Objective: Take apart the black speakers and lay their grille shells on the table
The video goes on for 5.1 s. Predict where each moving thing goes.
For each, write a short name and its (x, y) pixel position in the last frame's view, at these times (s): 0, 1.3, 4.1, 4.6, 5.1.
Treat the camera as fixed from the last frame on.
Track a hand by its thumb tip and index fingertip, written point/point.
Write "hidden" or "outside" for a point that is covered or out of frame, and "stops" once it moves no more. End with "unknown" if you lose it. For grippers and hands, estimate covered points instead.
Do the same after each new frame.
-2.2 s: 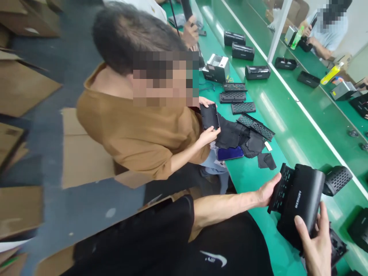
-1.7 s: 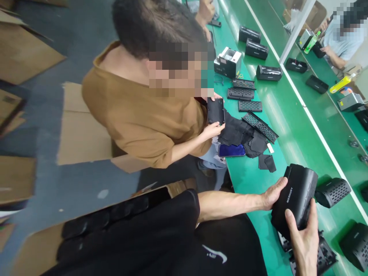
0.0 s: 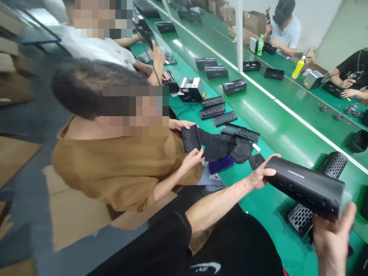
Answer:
black speaker housing: (305, 186) (283, 207) hidden hidden hidden
stack of black grille shells: (302, 218) (302, 218) (302, 218) (302, 218) (330, 233)
left hand: (277, 175)/(285, 160) (276, 188)/(275, 176) unknown
right hand: (308, 210)/(319, 193) (306, 213)/(301, 209) (261, 273)/outside outside (348, 216)/(354, 217)

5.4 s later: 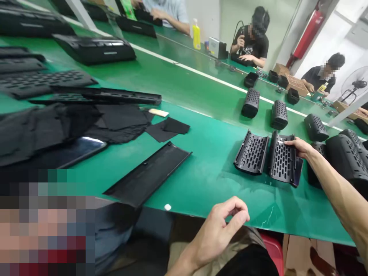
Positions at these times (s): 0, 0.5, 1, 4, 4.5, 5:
stack of black grille shells: (285, 159) (304, 184) (296, 183) (337, 228) (340, 213) (341, 208)
left hand: (247, 212)/(246, 223) (290, 208)/(276, 168) (284, 191)/(282, 168) (341, 242)/(318, 198) (317, 205)/(316, 189) (312, 206)/(311, 191)
right hand: (284, 138)/(285, 139) (304, 191)/(310, 176) (286, 196)/(298, 174) (342, 223)/(334, 221) (350, 223)/(334, 222) (340, 227)/(328, 227)

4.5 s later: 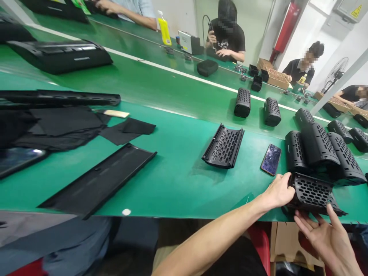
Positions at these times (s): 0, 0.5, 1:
stack of black grille shells: (313, 195) (313, 191) (289, 190)
left hand: (293, 192)/(293, 177) (287, 193)/(288, 179) (216, 156)/(209, 143)
right hand: (323, 204)/(311, 205) (315, 209)/(306, 210) (257, 202)/(251, 196)

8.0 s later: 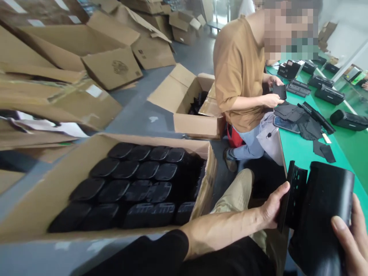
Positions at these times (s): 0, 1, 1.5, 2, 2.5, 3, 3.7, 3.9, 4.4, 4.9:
black speaker housing: (323, 219) (307, 186) (320, 202) (340, 204) (310, 196) (318, 203) (319, 203) (318, 205) (324, 208) (317, 211)
left hand: (285, 181)/(303, 201) (297, 175)/(295, 162) (299, 180)/(308, 143) (292, 178)/(308, 192) (294, 194)/(307, 159) (286, 182)/(295, 153) (284, 190)/(299, 154) (288, 188)/(298, 157) (293, 195)/(301, 163) (298, 184)/(295, 173)
right hand: (333, 217)/(349, 200) (306, 212)/(348, 191) (324, 235)/(350, 216) (316, 233)/(340, 206) (314, 226)/(333, 189) (334, 241)/(362, 210) (336, 243)/(358, 216) (335, 238)/(356, 213) (347, 239)/(359, 213) (353, 221)/(341, 207)

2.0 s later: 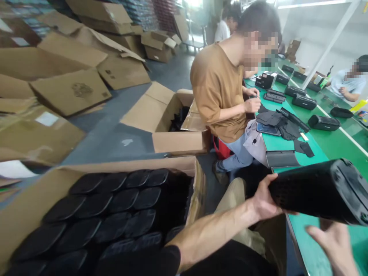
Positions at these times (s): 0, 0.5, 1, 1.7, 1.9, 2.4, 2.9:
black speaker housing: (319, 192) (294, 190) (301, 194) (302, 195) (301, 197) (307, 198) (304, 203)
left hand: (278, 177)/(293, 187) (279, 191)/(287, 158) (271, 181)/(277, 154) (270, 189)/(280, 154) (273, 187)/(280, 157) (278, 192)/(283, 162) (282, 182)/(281, 172)
right hand: (305, 223)/(321, 194) (303, 217)/(313, 180) (318, 225)/(338, 193) (319, 226)/(335, 198) (319, 223)/(334, 197) (329, 221)/(337, 196) (333, 205)/(325, 195)

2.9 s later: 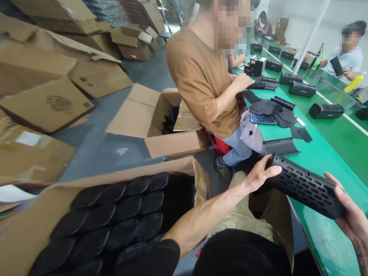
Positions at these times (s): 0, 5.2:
left hand: (281, 170)/(279, 160) (264, 160)/(272, 152)
right hand: (333, 185)/(325, 177) (285, 183)/(295, 151)

